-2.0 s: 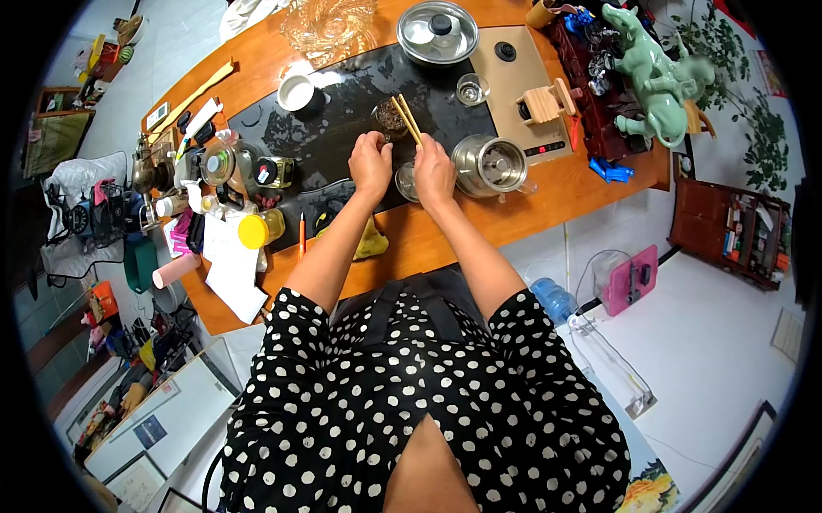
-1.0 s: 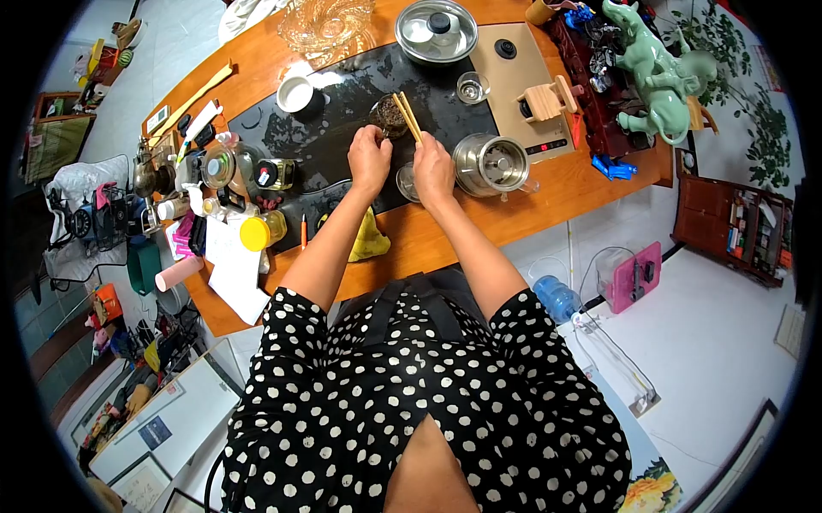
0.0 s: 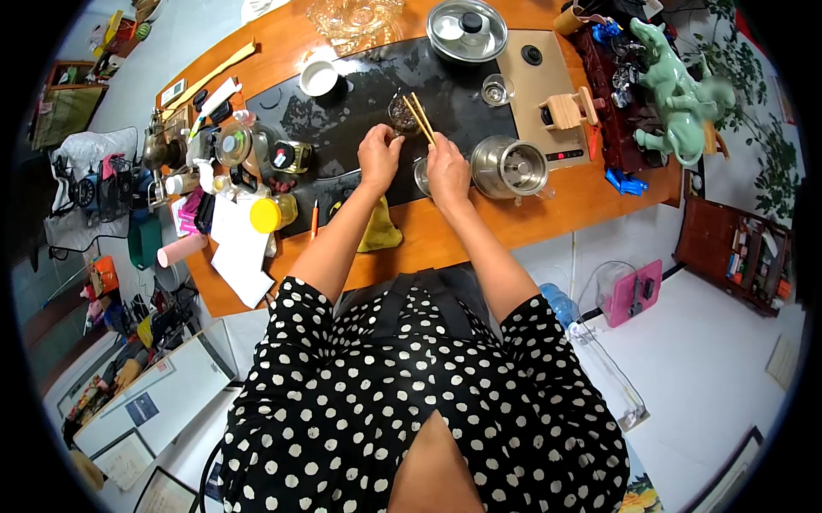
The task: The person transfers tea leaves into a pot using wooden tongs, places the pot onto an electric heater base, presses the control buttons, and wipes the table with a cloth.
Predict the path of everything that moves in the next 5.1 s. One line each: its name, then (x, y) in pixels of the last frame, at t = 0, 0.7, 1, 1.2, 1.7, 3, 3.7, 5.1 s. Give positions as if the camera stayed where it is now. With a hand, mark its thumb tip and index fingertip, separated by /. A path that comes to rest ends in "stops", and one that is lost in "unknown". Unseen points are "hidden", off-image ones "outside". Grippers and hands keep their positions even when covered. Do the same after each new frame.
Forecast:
wooden tea tongs: (424, 124) (428, 137) (452, 138) (472, 133) (499, 128) (415, 158) (424, 128) (375, 140)
small glass tea pitcher with handle: (405, 115) (399, 121) (398, 120) (398, 120) (398, 120) (398, 120) (398, 120) (351, 138)
small clear glass cup: (496, 90) (496, 90) (496, 90) (496, 90) (496, 91) (347, 120) (357, 114) (357, 114)
left hand: (400, 137)/(390, 138) (393, 144)/(381, 139) (410, 136)/(405, 123) (466, 114)/(469, 108) (485, 99)/(483, 100) (352, 129)/(346, 131) (394, 143)/(390, 141) (342, 156)/(340, 162)
right hand: (432, 146)/(437, 135) (444, 161)/(439, 154) (458, 170)/(455, 155) (476, 167)/(467, 151) (503, 164)/(492, 145) (427, 195)/(418, 178) (435, 151)/(438, 139) (394, 160)/(394, 150)

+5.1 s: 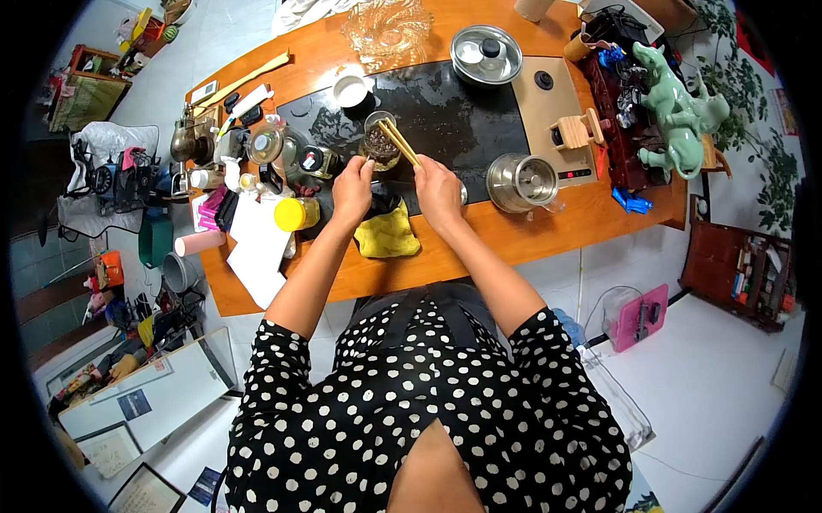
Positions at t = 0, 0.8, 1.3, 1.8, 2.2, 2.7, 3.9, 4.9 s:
wooden tea tongs: (403, 147) (384, 134) (384, 135) (383, 132) stops
small glass tea pitcher with handle: (380, 145) (360, 130) (361, 131) (359, 125) (358, 125) (359, 124) (362, 117) (364, 113)
left hand: (371, 162)/(367, 168) (348, 139)/(340, 143) (348, 137)/(339, 142) (349, 129)/(338, 131) (350, 125)/(339, 126) (350, 121)/(339, 123) (353, 113)/(340, 112) (357, 107)/(341, 102)
right hand: (420, 167)/(420, 158) (394, 152)/(395, 152) (393, 152)/(392, 155) (392, 151)/(390, 151) (391, 151)/(389, 150) (391, 150)/(387, 155) (384, 152)/(379, 157) (382, 152)/(376, 156)

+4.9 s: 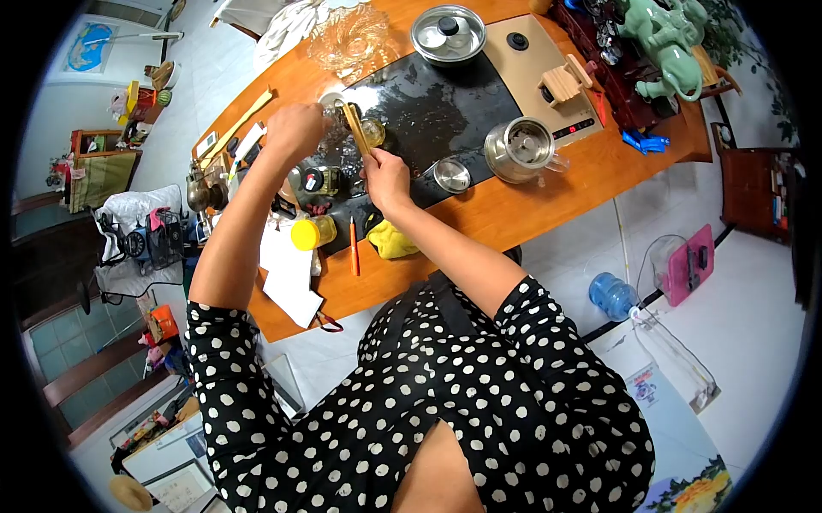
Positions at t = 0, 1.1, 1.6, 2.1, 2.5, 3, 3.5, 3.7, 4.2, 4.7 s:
wooden tea tongs: (358, 135) (360, 134) (363, 135) (362, 136) (361, 136) (362, 137) (364, 139) (365, 139) (359, 146) (357, 153)
small glass tea pitcher with handle: (335, 126) (341, 118) (345, 118) (346, 119) (345, 123) (348, 124) (351, 125) (353, 124) (345, 131) (349, 132)
left hand: (328, 122)/(313, 122) (323, 111)/(320, 114) (324, 111)/(323, 112) (325, 112)/(327, 111) (338, 110)/(329, 108) (339, 106)/(334, 107) (342, 109)/(340, 107) (342, 108)/(339, 107) (334, 113)/(330, 112) (340, 114)/(336, 116)
right hand: (366, 157)/(362, 162) (367, 153)/(357, 159) (367, 153)/(357, 161) (367, 155)/(356, 160) (367, 155)/(357, 165) (367, 156)/(355, 165) (369, 158)/(360, 168) (370, 158)/(360, 167) (362, 163)/(352, 173) (360, 166)/(351, 174)

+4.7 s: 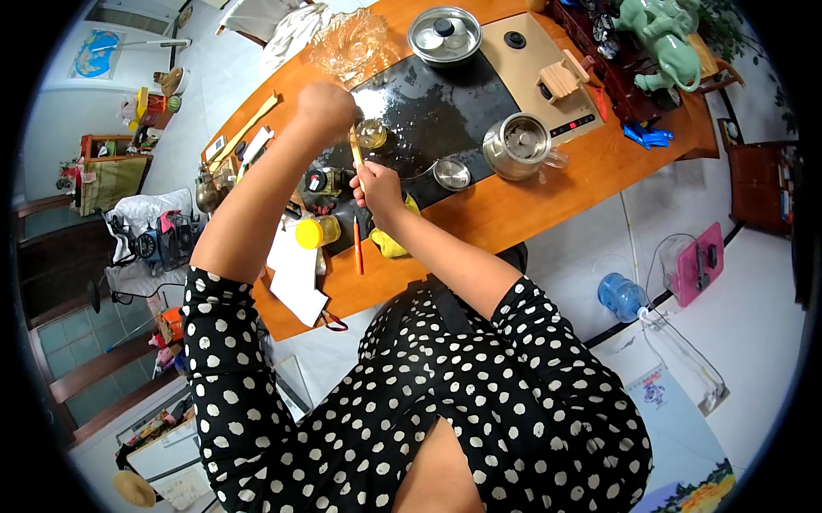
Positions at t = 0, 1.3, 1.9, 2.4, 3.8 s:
wooden tea tongs: (356, 153) (356, 161) (359, 165) (387, 143) (487, 119)
small glass tea pitcher with handle: (347, 132) hidden hidden (361, 125) (437, 130)
left hand: (338, 116)/(334, 117) (343, 124)/(338, 124) (347, 129)/(346, 127) (351, 127)/(340, 127) (421, 143)/(411, 142)
right hand: (359, 165)/(350, 173) (359, 171)/(351, 182) (361, 174)/(353, 184) (392, 162)/(388, 169) (518, 121)/(523, 117)

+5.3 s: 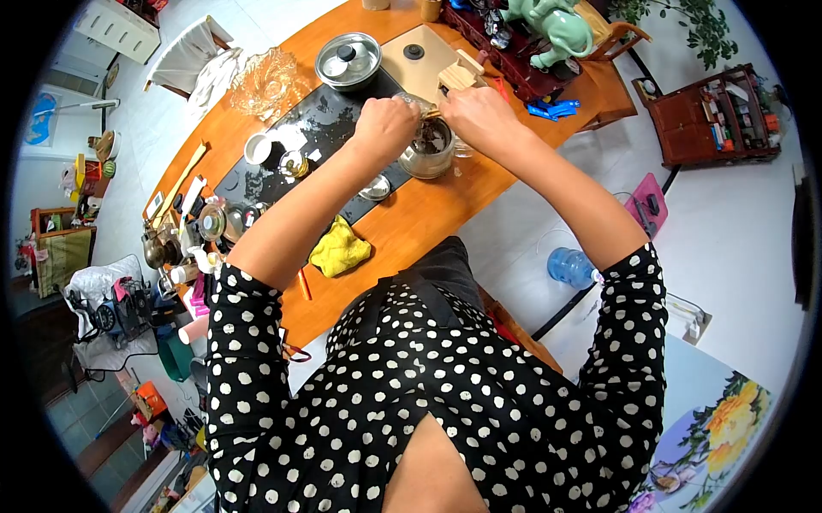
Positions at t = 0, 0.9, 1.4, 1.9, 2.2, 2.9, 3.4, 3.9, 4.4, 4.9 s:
wooden tea tongs: (437, 114) (442, 122) (445, 127) (451, 133) (458, 131) (448, 133) (449, 133) (438, 118) (444, 112) (442, 124)
right hand: (455, 114)/(457, 114) (463, 126)/(463, 123) (465, 130)/(467, 128) (476, 138)/(476, 135) (481, 136)/(481, 133) (473, 142)/(474, 140) (474, 140)/(474, 138) (449, 122)/(452, 124) (463, 124)/(464, 123) (459, 125)/(459, 128)

